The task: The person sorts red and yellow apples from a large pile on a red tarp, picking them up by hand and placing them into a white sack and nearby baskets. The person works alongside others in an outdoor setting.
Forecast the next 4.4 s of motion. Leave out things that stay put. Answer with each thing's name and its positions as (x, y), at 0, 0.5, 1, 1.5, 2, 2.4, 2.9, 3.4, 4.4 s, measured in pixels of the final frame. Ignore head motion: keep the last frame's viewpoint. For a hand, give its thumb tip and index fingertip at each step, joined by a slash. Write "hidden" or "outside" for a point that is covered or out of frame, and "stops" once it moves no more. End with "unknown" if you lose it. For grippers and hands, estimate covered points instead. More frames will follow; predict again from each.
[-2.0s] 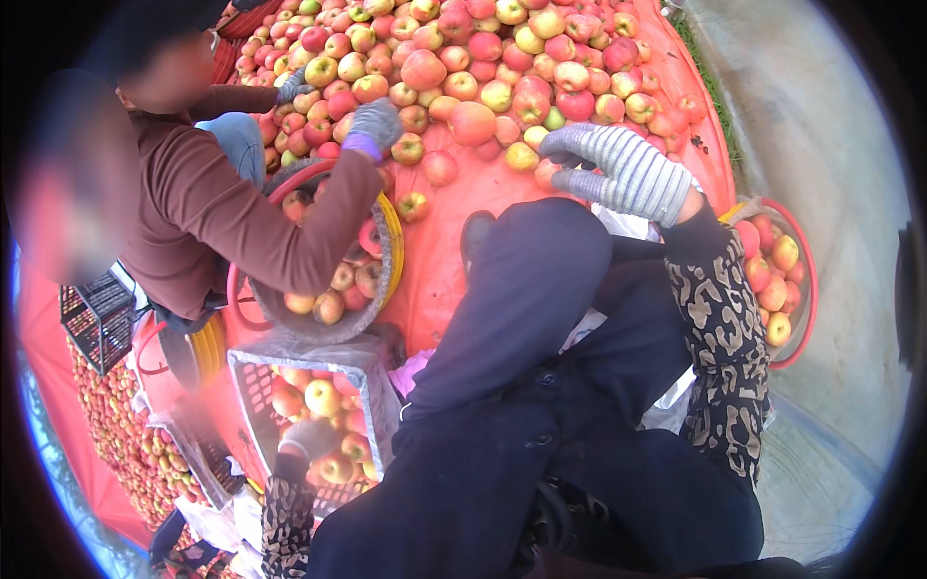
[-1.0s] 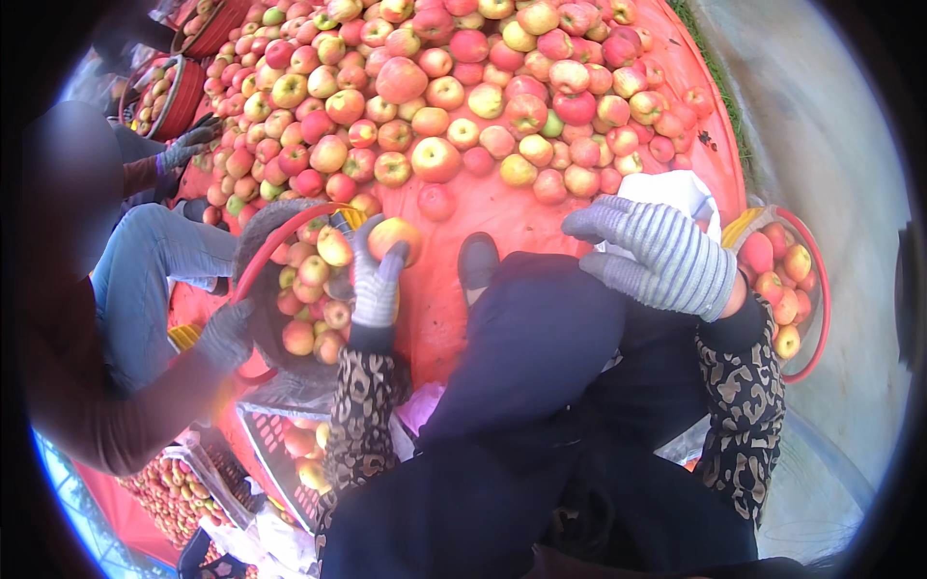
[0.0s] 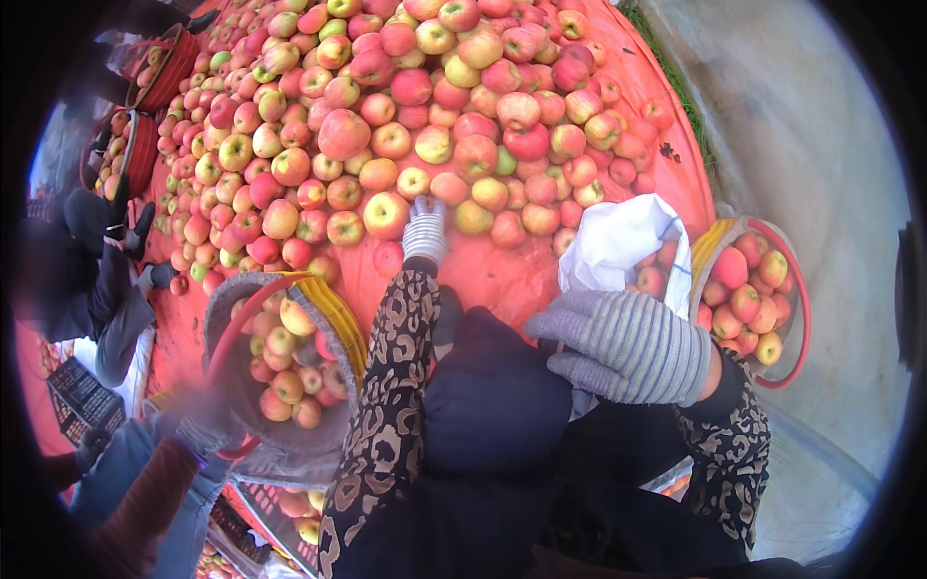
red apple: (443, 231) (464, 244) (482, 269) (498, 266) (561, 265) (563, 264) (672, 225) (659, 265) hidden
large red-yellow apple: (385, 216) (385, 216) (385, 216) (385, 216) (385, 216) (386, 210) (401, 282) (370, 448) hidden
left hand: (444, 237)/(436, 203) (421, 228)/(476, 239) (435, 243)/(489, 285) (495, 289)/(495, 271) (407, 238)/(367, 214) (410, 221)/(366, 189) (376, 243)/(424, 225) (306, 334)/(372, 292) (329, 465)/(331, 451)
right hand: (560, 368)/(544, 330) (551, 312)/(540, 253) (518, 260)/(492, 245) (526, 245)/(495, 239) (570, 248)/(535, 231) (581, 262)/(541, 225) (687, 206)/(664, 191) (653, 264)/(658, 246) (555, 362)/(531, 300)

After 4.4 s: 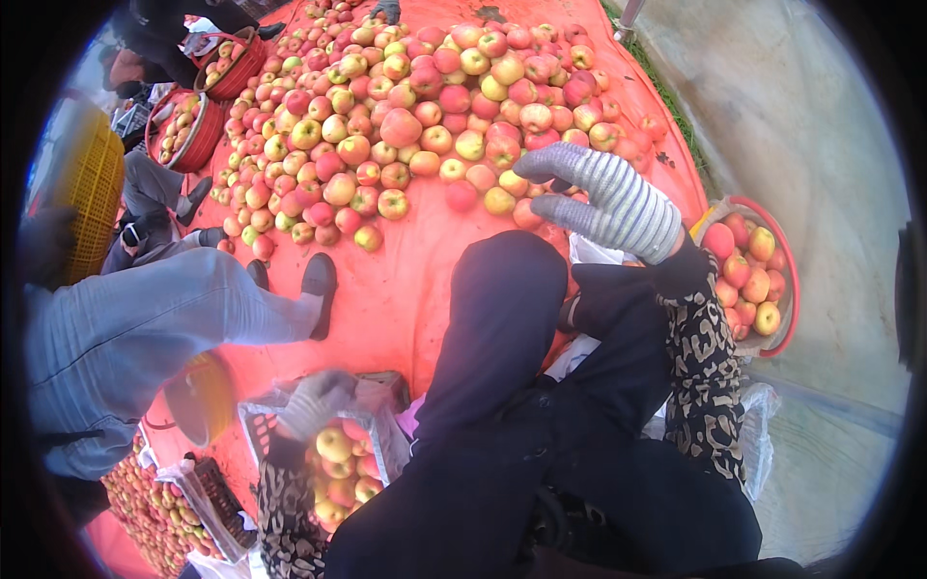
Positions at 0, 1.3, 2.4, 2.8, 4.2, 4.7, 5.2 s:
pink-red apple: (462, 195) (466, 172) hidden hidden hidden hidden hidden
left hand: (347, 395)/(351, 386) (442, 207)/(469, 203) (385, 299)/(377, 274) (400, 234)/(400, 200) (438, 238)/(419, 210) (434, 241)/(414, 212) (448, 221)/(428, 203)
right hand: (543, 208)/(526, 171) (550, 222)/(546, 201) (545, 242)/(541, 222) (555, 254)/(546, 232) (515, 34)/(526, 32) (510, 43)/(516, 40) (520, 46)/(510, 51)

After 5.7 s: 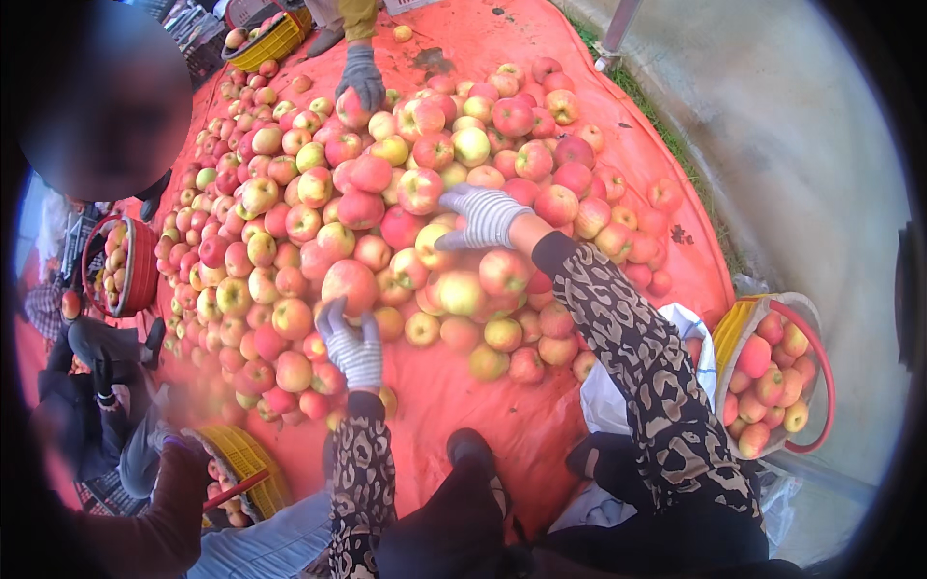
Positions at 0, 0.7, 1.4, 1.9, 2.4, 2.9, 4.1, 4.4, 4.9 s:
red and yellow apple: hidden hidden hidden hidden (396, 396) (416, 421) (537, 489) (572, 461) outside
small yellow-orange apple: hidden hidden hidden hidden (441, 431) (441, 431) (422, 417) (452, 454) outside
left hand: (368, 316)/(341, 299) (449, 305)/(461, 275) (392, 279)/(371, 254) (426, 321)/(412, 286) (385, 414)/(364, 396) (410, 424)/(401, 414) (453, 410)/(408, 409) (421, 456)/(449, 428) outside/(435, 559)
right hand: (440, 238)/(447, 203) (403, 195)/(413, 130) (448, 213)/(454, 173) (422, 248)/(437, 213) (502, 373)/(500, 332) (580, 550)/(573, 518) (588, 534)/(563, 472) (603, 506)/(575, 450) outside

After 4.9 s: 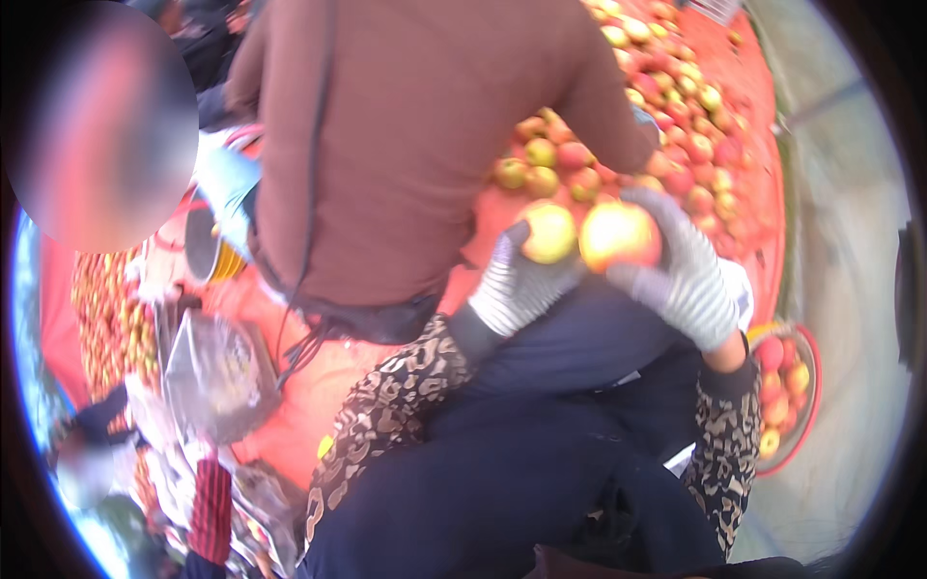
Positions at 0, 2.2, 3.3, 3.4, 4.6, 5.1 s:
yellow apple with red blush: hidden (539, 182) (614, 211) (621, 217) (713, 228) (599, 236)
left hand: (523, 221)/(574, 218) (526, 217)/(534, 182) (599, 176)/(621, 199) (610, 180)/(630, 204) (589, 193)/(603, 200) (580, 187)/(622, 208)
right hand: (610, 275)/(629, 203) (660, 254)/(660, 222) (688, 235)/(691, 215) (686, 233)/(692, 213) (723, 221)/(713, 208) (680, 217)/(673, 205)

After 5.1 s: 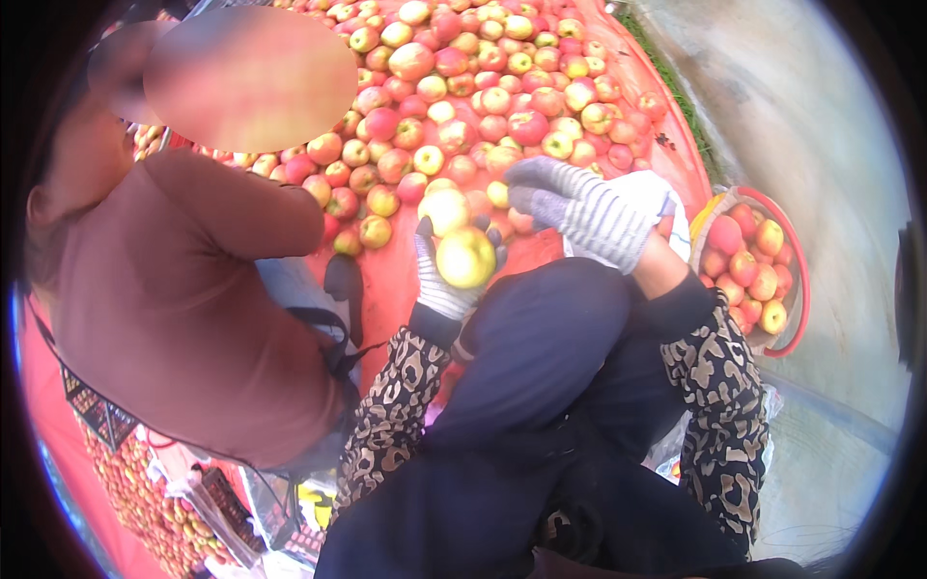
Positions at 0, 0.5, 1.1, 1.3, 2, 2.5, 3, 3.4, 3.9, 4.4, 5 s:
yellow apple with red blush: (465, 256) (378, 466) (347, 538) hidden hidden hidden hidden hidden hidden hidden hidden
pale yellow apple: (443, 213) (375, 420) (358, 512) hidden hidden hidden hidden hidden hidden hidden hidden
red-streaked yellow apple: hidden (488, 248) (488, 248) (488, 248) (488, 248) (495, 242) (513, 244) (561, 199) (574, 185) (583, 177) (523, 208)
pale pink-yellow apple: hidden hidden hidden hidden hidden hidden (478, 210) (478, 210) (478, 210) (473, 231) (438, 246)
left hand: (417, 222)/(473, 211) (356, 432)/(391, 430) (363, 504)/(352, 500) (367, 493)/(357, 489) (443, 334)/(436, 317) (503, 263)/(477, 238) (483, 237)/(520, 242) (515, 181)/(560, 198) (469, 236)/(466, 203) (468, 234)/(464, 223) (408, 240)/(444, 217)
right hand: (517, 202)/(511, 184) (512, 230)/(508, 216) (518, 232)/(511, 216) (520, 230)/(508, 214) (564, 224)/(556, 197) (562, 250)/(556, 209) (577, 219)/(578, 193) (565, 220)/(568, 178) (588, 187)/(575, 169) (596, 180)/(580, 160) (528, 205)/(521, 180)

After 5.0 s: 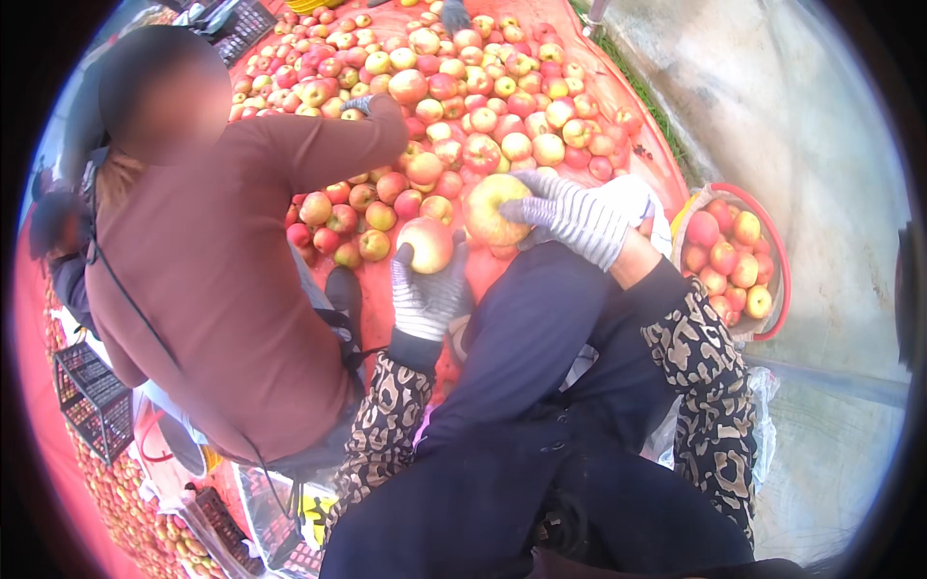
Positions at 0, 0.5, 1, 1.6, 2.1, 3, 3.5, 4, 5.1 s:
red-streaked yellow apple: (498, 208) (419, 373) (349, 557) hidden hidden hidden hidden hidden hidden
pale pink-yellow apple: (424, 245) (391, 321) (351, 515) hidden hidden hidden hidden hidden hidden
red-orange apple: hidden (438, 210) (438, 210) (438, 210) (438, 210) (478, 214) (502, 216) (589, 219) (579, 183)
left hand: (399, 244)/(434, 225) (366, 310)/(427, 292) (337, 495)/(369, 485) (363, 504)/(353, 492) (434, 293)/(425, 278) (488, 227)/(473, 190) (473, 189)/(516, 208) (527, 237)/(520, 212) (477, 204)/(494, 201)
right hand: (503, 206)/(499, 187) (497, 238)/(475, 228) (489, 260)/(476, 247) (530, 190)/(511, 176) (594, 165)/(571, 143) (610, 199)/(594, 167) (570, 203)/(560, 192) (619, 209)/(579, 210) (603, 165)/(573, 169)

